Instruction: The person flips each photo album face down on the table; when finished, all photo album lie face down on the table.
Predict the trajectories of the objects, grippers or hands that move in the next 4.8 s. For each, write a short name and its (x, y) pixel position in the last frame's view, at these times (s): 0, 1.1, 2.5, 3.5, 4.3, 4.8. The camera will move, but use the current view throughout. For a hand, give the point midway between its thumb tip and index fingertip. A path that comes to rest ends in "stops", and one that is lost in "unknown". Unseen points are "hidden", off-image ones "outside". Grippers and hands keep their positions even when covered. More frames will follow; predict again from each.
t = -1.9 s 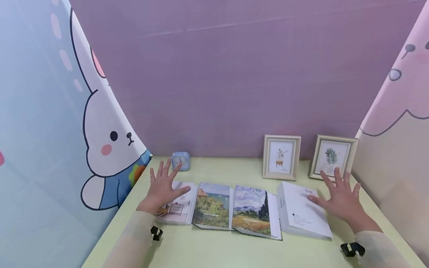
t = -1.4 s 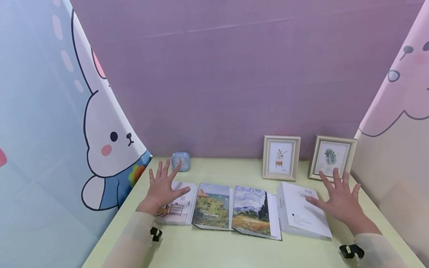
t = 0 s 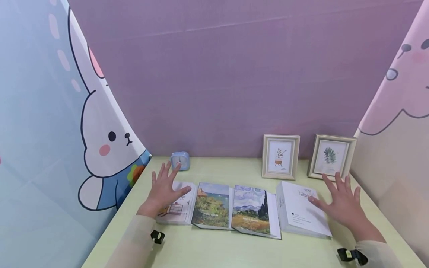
left hand: (184, 176) (210, 184) (270, 203) (283, 208) (288, 218) (287, 213)
right hand: (316, 186) (314, 199) (309, 215) (309, 217) (309, 217) (307, 213)

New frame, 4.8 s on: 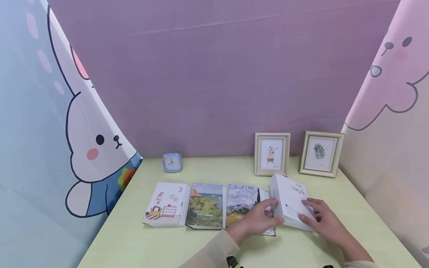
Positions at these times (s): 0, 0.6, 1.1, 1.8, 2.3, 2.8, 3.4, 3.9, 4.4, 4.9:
left hand: (280, 210) (279, 207) (278, 204) (278, 201) (279, 200) (282, 201) (283, 201) (287, 205) (287, 211) (287, 215)
right hand: (300, 209) (297, 208) (294, 206) (293, 202) (294, 200) (296, 198) (297, 199) (301, 199) (304, 199) (307, 199)

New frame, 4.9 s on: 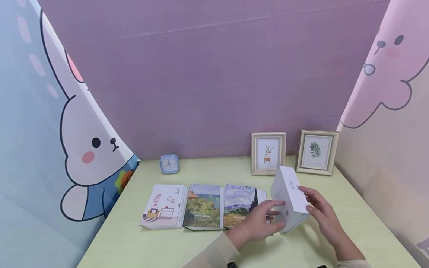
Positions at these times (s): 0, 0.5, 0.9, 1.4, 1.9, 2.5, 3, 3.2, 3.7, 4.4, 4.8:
left hand: (284, 214) (285, 221) (287, 224) (288, 226) (288, 229) (288, 230) (288, 230) (288, 231) (289, 231) (279, 219) (263, 211)
right hand: (303, 198) (305, 196) (306, 195) (309, 195) (311, 198) (310, 201) (311, 203) (311, 204) (310, 204) (311, 202) (307, 197)

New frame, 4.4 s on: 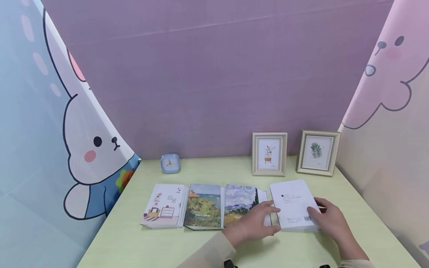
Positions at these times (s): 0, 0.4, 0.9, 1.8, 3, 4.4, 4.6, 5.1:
left hand: (279, 219) (264, 211) (241, 206) (223, 206) (226, 213) (228, 213) (228, 211) (226, 205)
right hand: (311, 202) (308, 197) (288, 192) (260, 199) (246, 218) (245, 217) (244, 215) (242, 212)

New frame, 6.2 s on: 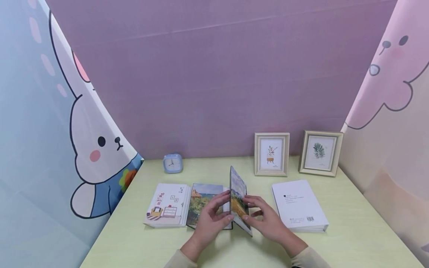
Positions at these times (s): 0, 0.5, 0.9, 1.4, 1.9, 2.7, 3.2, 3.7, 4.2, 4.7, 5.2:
green photo album with wheat field painting cover: (240, 202) (240, 202) (241, 202) (241, 202) (243, 202) (248, 202) (249, 202) (252, 203) (253, 203) stops
left hand: (230, 207) (232, 209) (233, 209) (235, 211) (236, 212) (238, 216) (240, 219) (242, 223) (246, 221) (248, 221) (250, 223)
right hand: (242, 208) (243, 206) (243, 205) (244, 203) (247, 201) (255, 196) (259, 197) (266, 196) (266, 198) (267, 198) (268, 202)

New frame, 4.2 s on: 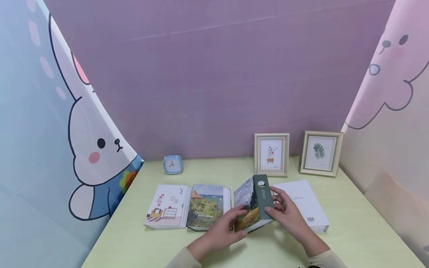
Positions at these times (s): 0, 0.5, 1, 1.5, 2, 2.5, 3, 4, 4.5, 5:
left hand: (246, 222) (249, 221) (250, 223) (250, 224) (250, 225) (248, 226) (249, 225) (219, 205) (198, 202) (187, 199)
right hand: (266, 198) (267, 199) (268, 203) (269, 205) (268, 208) (266, 214) (266, 214) (248, 201) (235, 199) (224, 203)

